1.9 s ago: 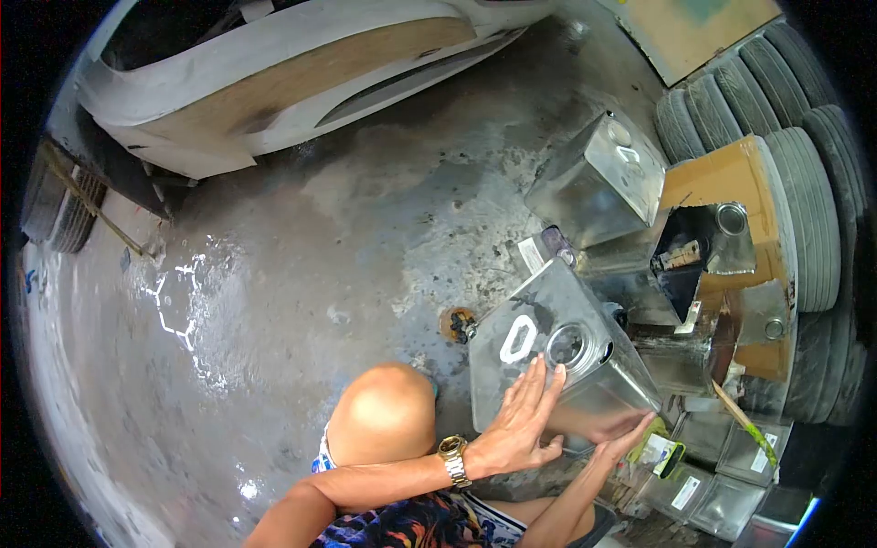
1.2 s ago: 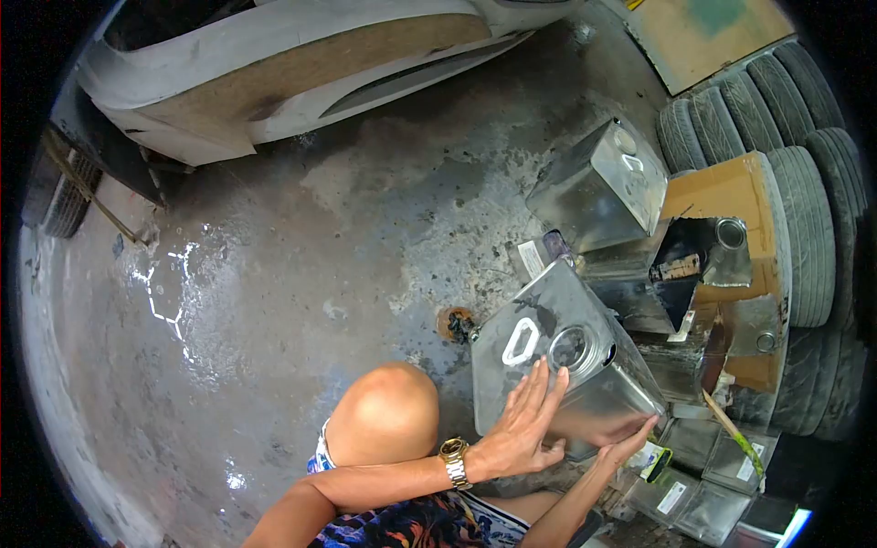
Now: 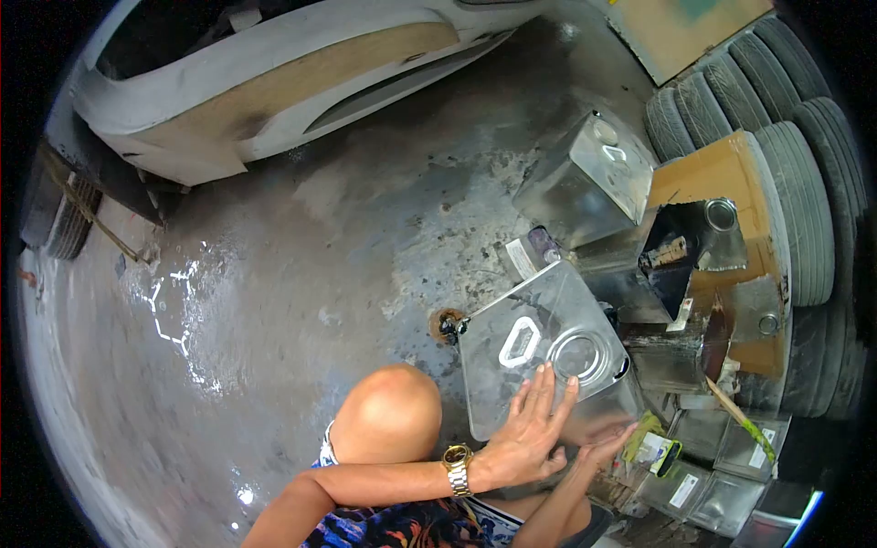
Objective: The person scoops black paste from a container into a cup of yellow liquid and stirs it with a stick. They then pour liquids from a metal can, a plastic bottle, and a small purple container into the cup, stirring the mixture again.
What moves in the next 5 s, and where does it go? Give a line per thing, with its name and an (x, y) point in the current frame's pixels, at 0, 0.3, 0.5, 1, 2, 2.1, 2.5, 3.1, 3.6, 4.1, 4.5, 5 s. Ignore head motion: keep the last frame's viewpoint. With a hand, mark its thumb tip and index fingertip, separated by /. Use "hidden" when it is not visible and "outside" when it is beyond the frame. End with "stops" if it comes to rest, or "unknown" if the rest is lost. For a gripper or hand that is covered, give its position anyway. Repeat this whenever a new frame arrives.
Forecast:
large square metal can with white handle: (545, 356) (546, 361) (547, 365) (544, 367) (617, 421) (606, 430) (594, 452) stops
clear plastic mixing cup: (447, 325) (447, 325) (447, 325) (447, 325) (447, 325) (447, 325) (447, 325) (447, 325) (454, 327) (504, 317) (592, 360) (611, 410)
paste-coated stirring stick: (456, 329) (456, 329) (456, 329) (456, 329) (456, 329) (456, 329) (456, 329) (461, 334) (466, 336) (509, 333) (610, 383) (632, 433)
left hand: (562, 445)/(573, 375) (571, 466)/(592, 400) (574, 469)/(597, 404) (574, 463)/(599, 407) (623, 486)/(651, 466) (614, 494)/(640, 479) (607, 519)/(619, 508) (430, 327)/(428, 318) (445, 325)/(434, 305) (493, 311)/(500, 294) (587, 348)/(588, 331) (606, 402)/(612, 385)
right hand: (637, 423)/(626, 410) (614, 434)/(605, 424) (609, 438)/(598, 427) (605, 443)/(594, 431) (595, 526)/(585, 511) (575, 526)/(563, 517) (512, 465)/(519, 460) (478, 338)/(484, 329) (478, 331)/(483, 327) (525, 339)/(530, 329) (639, 403)/(650, 391) (661, 445)/(666, 438)

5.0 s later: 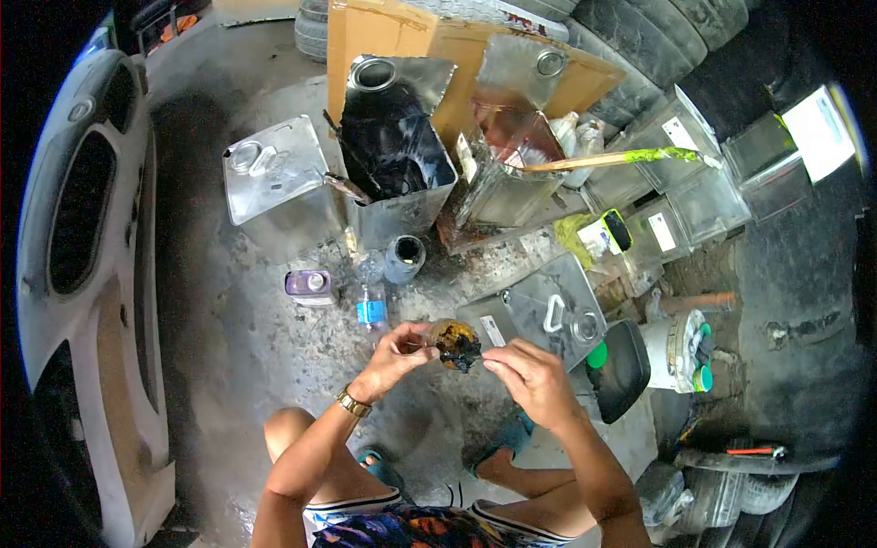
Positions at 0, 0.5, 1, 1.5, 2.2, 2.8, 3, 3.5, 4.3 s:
clear plastic mixing cup: (452, 344) (463, 339) (466, 339) (468, 344) (472, 346) (476, 350) (470, 355) stops
paste-coated stirring stick: (476, 356) (483, 353) (487, 341) (517, 349) (497, 367) (501, 358) (494, 369) (483, 379) (493, 367)
left hand: (433, 353)/(431, 327) (448, 348)/(446, 325) (453, 349)/(446, 323) (450, 343)/(449, 327) (445, 340)/(451, 331) (464, 355)/(460, 329) (463, 359)/(453, 339) stops
right hand: (490, 362)/(489, 351) (497, 363)/(497, 349) (503, 340)/(505, 334) (544, 344)/(542, 338) (523, 391)/(515, 376) (516, 372)/(515, 362) (510, 360)/(512, 359) (503, 387)/(501, 376) (515, 375)/(509, 364)

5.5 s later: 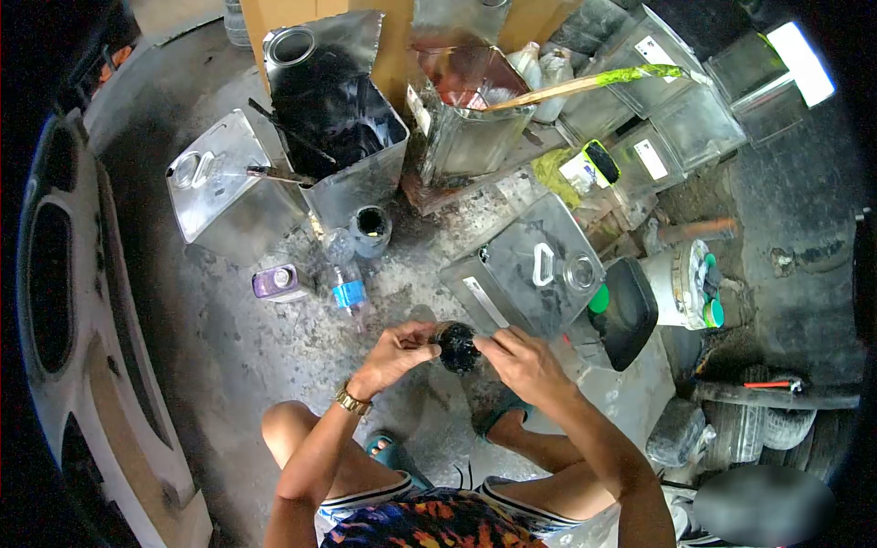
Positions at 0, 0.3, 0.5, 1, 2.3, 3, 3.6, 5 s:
clear plastic mixing cup: (454, 344) (452, 335) (450, 332) (449, 333) (452, 325) (449, 333) (456, 344) (431, 340)
paste-coated stirring stick: (470, 341) (480, 340) (474, 348) (480, 353) (489, 339) (474, 341) (479, 358) (445, 350)
left hand: (436, 350)/(435, 327) (432, 342)/(431, 318) (434, 338)/(430, 314) (425, 331)/(427, 313) (442, 339)/(431, 308) (439, 340)/(429, 320) (439, 342)/(436, 324) (428, 340)/(417, 325)
right hand: (492, 354)/(479, 342) (503, 362)/(495, 344) (491, 366)/(484, 352) (504, 379)/(495, 362) (510, 369)/(506, 352) (495, 337)/(493, 341) (500, 376)/(490, 363) (453, 355)/(451, 356)

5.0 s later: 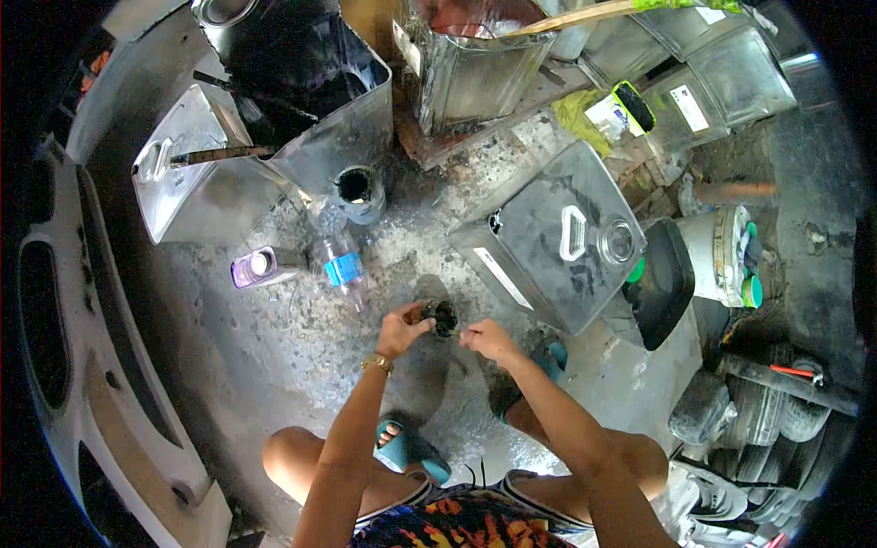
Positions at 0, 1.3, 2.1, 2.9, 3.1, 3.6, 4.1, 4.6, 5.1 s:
paste-coated stirring stick: (455, 330) (465, 326) (465, 325) (470, 330) (471, 307) (460, 313) (458, 327) (467, 333) (474, 322)
left hand: (435, 320)/(422, 301) (420, 307)/(408, 284) (420, 308)/(411, 283) (427, 311)/(418, 286) (424, 314)/(415, 288) (429, 320)/(421, 293) (431, 322)/(424, 298) (427, 316)/(419, 292) (428, 316)/(419, 289)
right hand: (464, 336)/(463, 337) (491, 334)/(492, 331) (474, 326)/(485, 335) (482, 334)/(492, 338) (488, 314)/(498, 319) (476, 316)/(486, 318) (480, 335)/(484, 337) (483, 338)/(491, 343) (491, 337)/(497, 339)

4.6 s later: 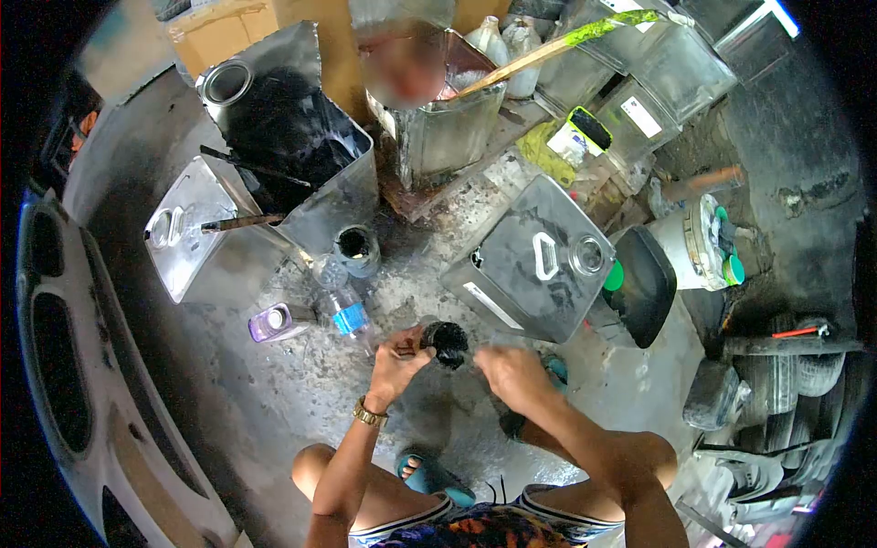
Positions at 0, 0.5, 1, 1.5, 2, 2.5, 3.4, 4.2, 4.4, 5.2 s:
clear plastic mixing cup: (443, 344) (440, 337) (441, 337) (445, 345) (448, 347) (445, 349) (445, 345) (448, 344) (441, 341) (438, 326)
paste-coated stirring stick: (466, 353) (471, 344) (470, 350) (469, 357) (473, 355) (466, 367) (473, 351) (473, 366) (481, 367) (498, 346)
left hand: (430, 346)/(420, 327) (431, 345)/(421, 325) (431, 343)/(419, 322) (429, 344)/(425, 329) (434, 347)/(426, 326) (437, 355)/(427, 331) (433, 350)/(423, 328) (434, 342)/(426, 330) (426, 339)/(420, 326) (411, 328)/(412, 312)
right hand: (480, 355)/(488, 358) (487, 354)/(493, 356) (483, 360)/(490, 360) (500, 366)/(494, 352) (501, 359)/(497, 346) (480, 366)/(479, 377) (498, 366)/(495, 356) (503, 388)/(493, 368) (516, 397)/(506, 377) (523, 362)/(517, 362)

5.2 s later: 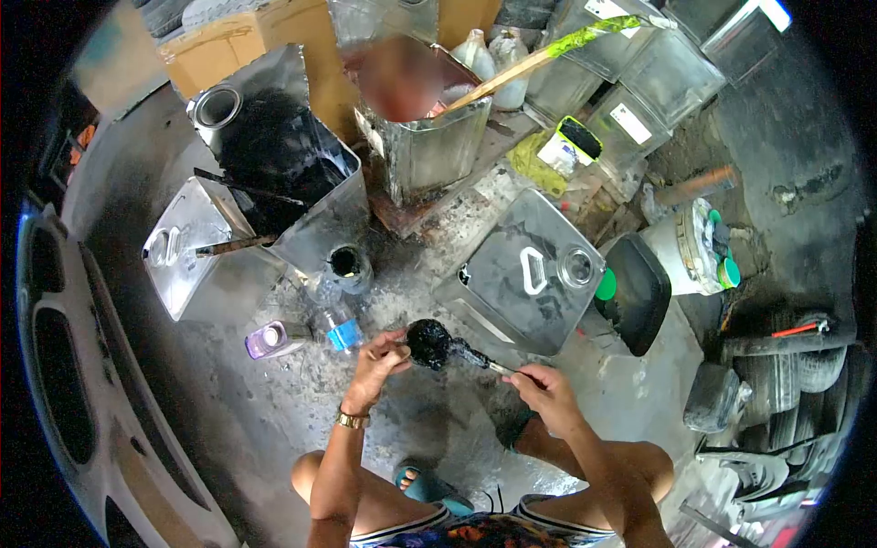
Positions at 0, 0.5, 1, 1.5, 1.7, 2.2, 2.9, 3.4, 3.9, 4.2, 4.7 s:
clear plastic mixing cup: (428, 342) (436, 342) (430, 342) (439, 353) (431, 349) (439, 351) (442, 359) (443, 363) (438, 363) stops
paste-coated stirring stick: (485, 362) (470, 355) (491, 368) (497, 371) (506, 364) (475, 356) (467, 372) (465, 379) (463, 371) (462, 378) (454, 373)
left hand: (401, 345)/(402, 329) (408, 345)/(414, 335) (403, 345)/(407, 330) (420, 368)/(415, 330) (412, 359)/(408, 327) (428, 366)/(415, 332) (430, 362)/(424, 347) (424, 366)/(421, 347) (421, 368)/(414, 345) (419, 365)/(416, 345) (412, 366)/(413, 343)
right hand: (510, 377)/(505, 376) (489, 371)/(491, 355) (519, 389)/(520, 376) (533, 372)/(523, 385) (540, 382)/(533, 381) (502, 376)/(497, 362) (484, 385)/(484, 378) (491, 396)/(481, 378) (492, 391)/(482, 368) (492, 397)/(480, 369) (483, 394)/(471, 373)

